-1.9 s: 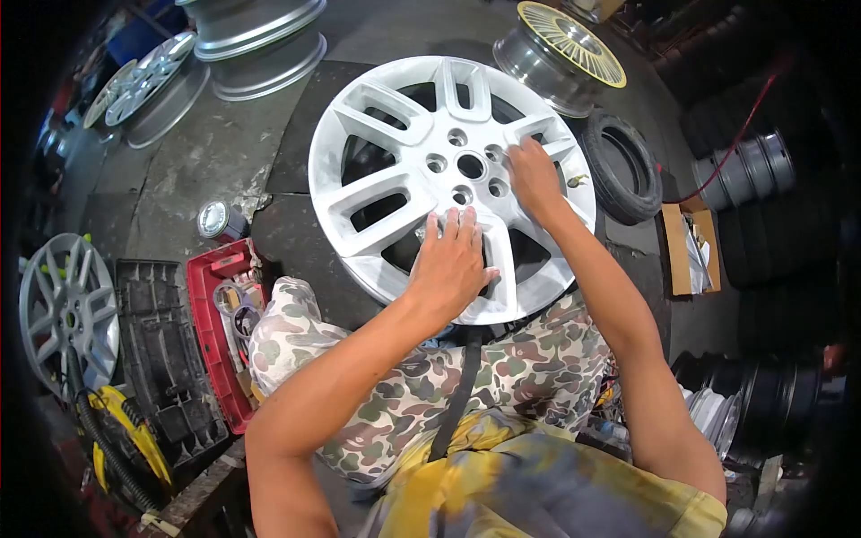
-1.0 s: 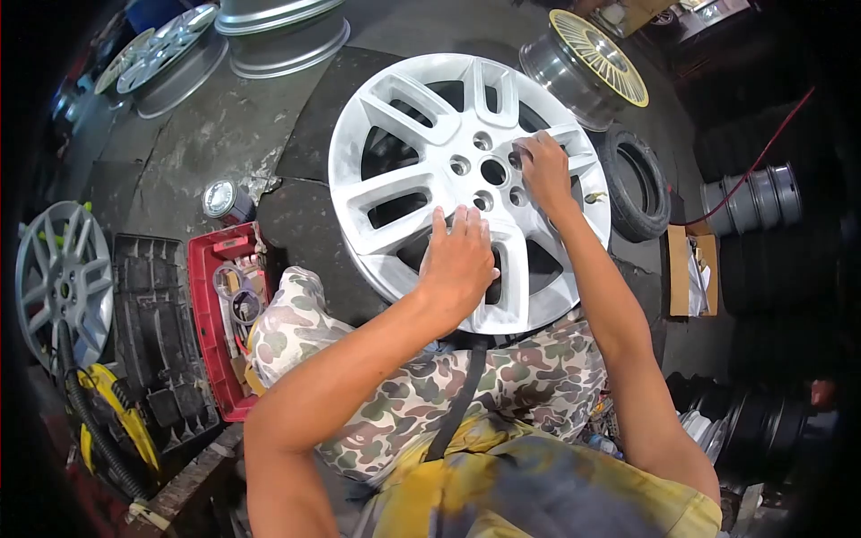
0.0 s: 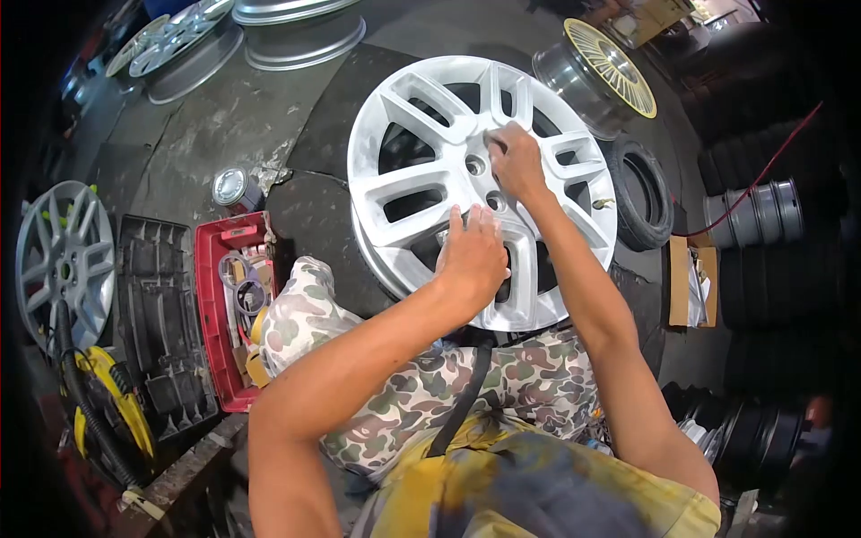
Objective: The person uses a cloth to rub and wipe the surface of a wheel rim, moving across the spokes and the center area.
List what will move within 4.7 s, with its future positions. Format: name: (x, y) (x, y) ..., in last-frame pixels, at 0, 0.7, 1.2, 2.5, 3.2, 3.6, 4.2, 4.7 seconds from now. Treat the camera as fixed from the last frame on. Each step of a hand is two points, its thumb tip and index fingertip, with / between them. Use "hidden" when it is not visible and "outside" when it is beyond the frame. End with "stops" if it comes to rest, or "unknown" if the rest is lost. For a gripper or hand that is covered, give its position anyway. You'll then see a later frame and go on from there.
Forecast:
white alloy wheel rim: (484, 188) (489, 189) (507, 196) (477, 184) stops
small pale cloth: (492, 139) (575, 221) (620, 264) (594, 291) (578, 303) (569, 312) (578, 310) (529, 336)
left hand: (502, 272)/(492, 222) (466, 236)/(439, 221) (482, 226)/(457, 212) (425, 137)/(387, 149) (425, 138)/(384, 157) stops
right hand: (494, 145)/(491, 138) (583, 218)/(582, 211) (616, 267)/(618, 255) (594, 308)/(592, 290) (585, 307)/(585, 295) (569, 322)/(569, 306) (577, 324)/(576, 307) (535, 348)/(528, 333)

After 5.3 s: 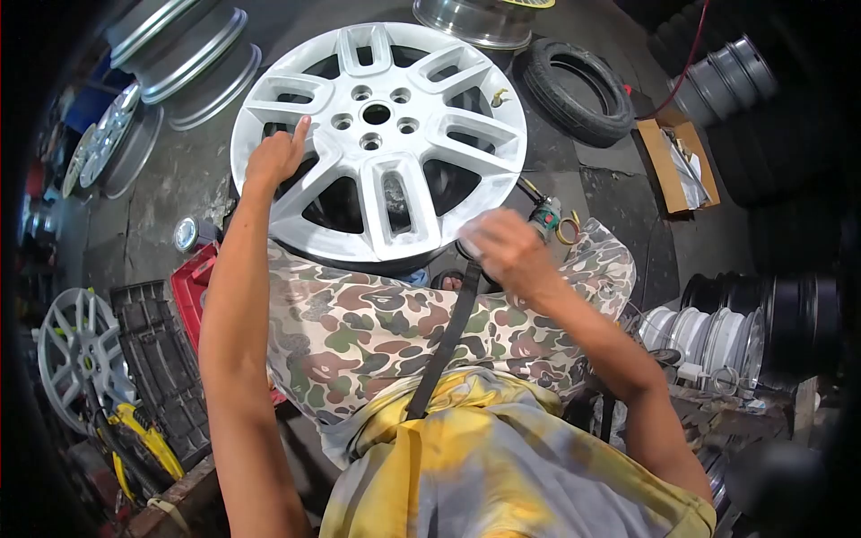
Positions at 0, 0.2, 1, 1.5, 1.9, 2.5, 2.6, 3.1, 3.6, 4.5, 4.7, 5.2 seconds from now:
small pale cloth: (471, 238) (504, 202) (477, 216) (506, 190) (478, 196) (470, 192) (449, 216) (507, 191) (461, 236) (527, 208) (491, 229) (495, 253)
right hand: (481, 247)/(469, 232) (516, 216)/(503, 203) (497, 222)/(479, 218) (517, 204)/(499, 195) (490, 208)/(475, 200) (479, 204)/(473, 205) (462, 226)/(448, 221) (519, 206)/(503, 196) (476, 251)/(462, 239) (524, 216)/(523, 200) (486, 238)/(486, 219) (499, 269)/(494, 248)

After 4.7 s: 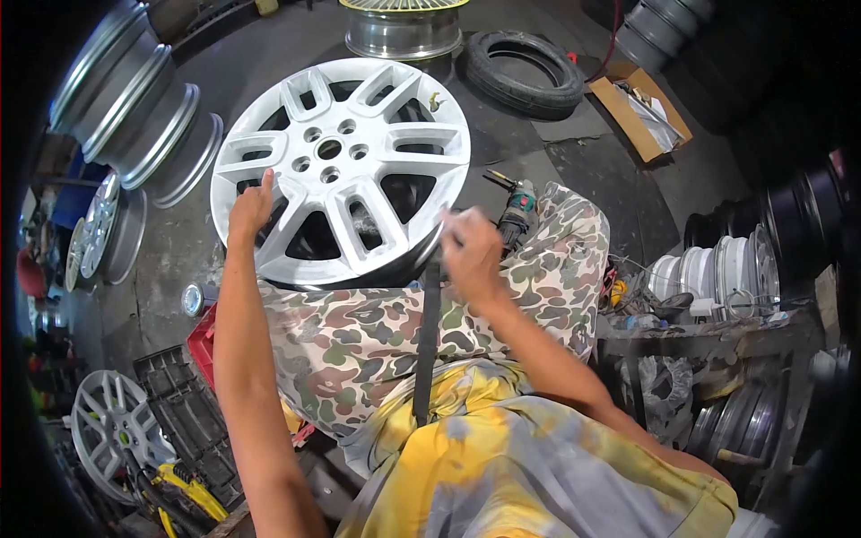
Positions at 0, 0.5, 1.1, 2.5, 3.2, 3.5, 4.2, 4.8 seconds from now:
small pale cloth: (451, 221) (453, 240) (402, 247) (418, 237) (439, 207) (456, 173) (450, 175) (429, 143)
left hand: (270, 168)/(264, 195) (269, 170)/(266, 195) (415, 247)/(407, 226) (434, 230)/(424, 227) (453, 197)/(439, 196) (469, 169)/(454, 168) (467, 169)/(444, 170) (444, 136)/(435, 146)
right hand: (449, 230)/(443, 213) (463, 254)/(449, 235) (420, 288)/(401, 249) (513, 172)/(516, 170) (512, 179)/(515, 178) (506, 184)/(509, 183) (506, 185)/(508, 184) (487, 192)/(487, 175)

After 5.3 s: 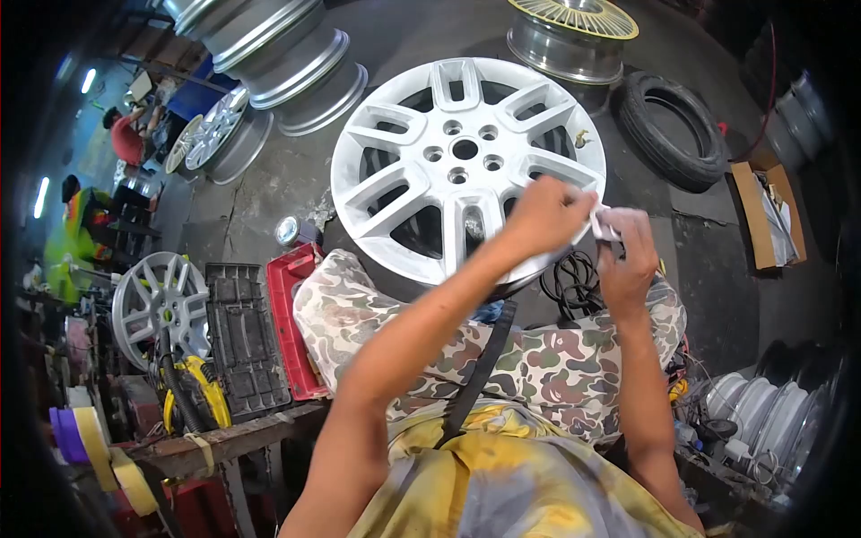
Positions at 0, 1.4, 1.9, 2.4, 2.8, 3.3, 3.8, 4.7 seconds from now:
small pale cloth: (604, 225) (615, 169) (608, 124) (610, 122) (607, 154) (566, 231) (556, 236) (606, 226)
left hand: (591, 198)/(575, 218) (414, 159)/(403, 184) (431, 182)/(414, 213) (452, 208)/(422, 220) (540, 258)/(518, 202) (512, 199)/(497, 192) (386, 147)/(371, 159) (385, 150)/(375, 150)
right hand: (604, 229)/(607, 213) (605, 165)/(610, 177) (597, 121)/(607, 135) (600, 119)/(607, 133) (602, 156)/(608, 158) (583, 241)/(576, 218) (559, 247)/(560, 232) (606, 237)/(605, 228)

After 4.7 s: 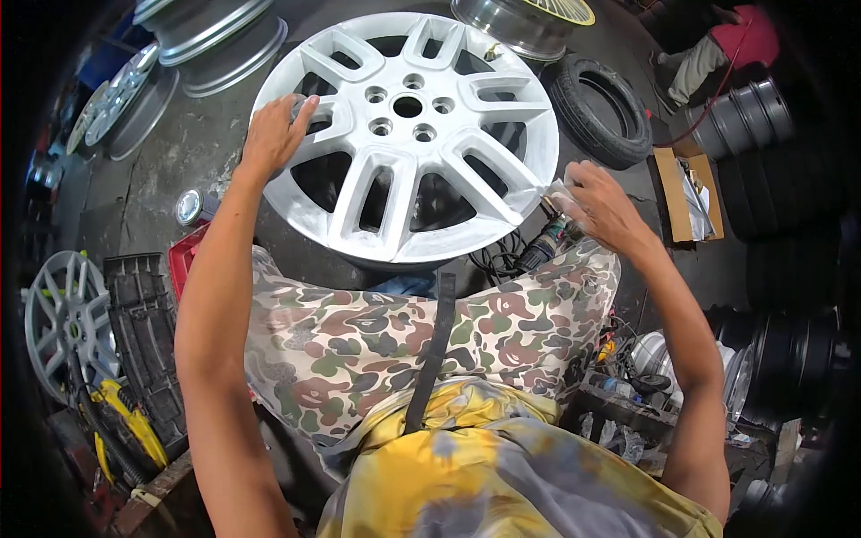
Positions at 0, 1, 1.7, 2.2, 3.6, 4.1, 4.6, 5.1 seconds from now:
small pale cloth: (561, 196) (415, 252) (414, 243) (423, 180) (397, 141) (360, 237) (367, 230) (369, 227)
left hand: (315, 101)/(299, 103) (267, 93)/(256, 95) (251, 106)/(241, 110) (255, 107)/(244, 111) (244, 112)/(239, 123) (238, 119)/(238, 131) stops
right hand: (561, 207)/(559, 198) (415, 269)/(413, 245) (422, 262)/(407, 234) (424, 200)/(419, 176) (406, 162)/(399, 147) (381, 259)/(359, 236) (383, 250)/(364, 230) (382, 240)/(365, 221)

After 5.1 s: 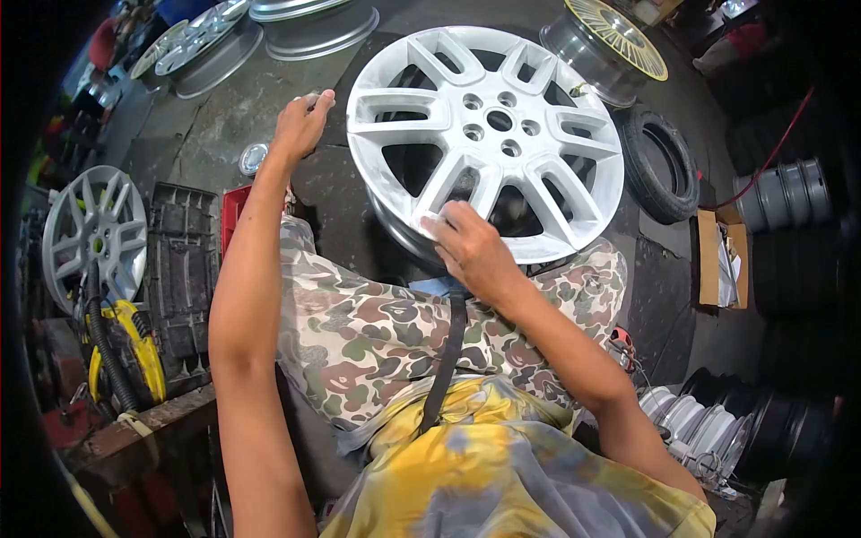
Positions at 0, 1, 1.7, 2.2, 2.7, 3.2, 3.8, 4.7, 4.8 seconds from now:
small pale cloth: (435, 223) (428, 236) (432, 216) (456, 251) (414, 230) (451, 242) (484, 170) (489, 165) (482, 162)
left hand: (331, 92)/(326, 104) (328, 96)/(317, 102) (328, 94)/(323, 106) (323, 100)/(319, 114) (326, 101)/(322, 114) (327, 105)/(321, 116) (330, 105)/(323, 119) (344, 111)/(335, 123) (337, 110)/(330, 124)
right hand: (444, 238)/(432, 217) (440, 250)/(429, 231) (439, 229)/(436, 216) (469, 267)/(456, 242) (435, 249)/(424, 230) (470, 251)/(457, 233) (500, 173)/(480, 165) (509, 174)/(493, 164) (500, 170)/(486, 162)

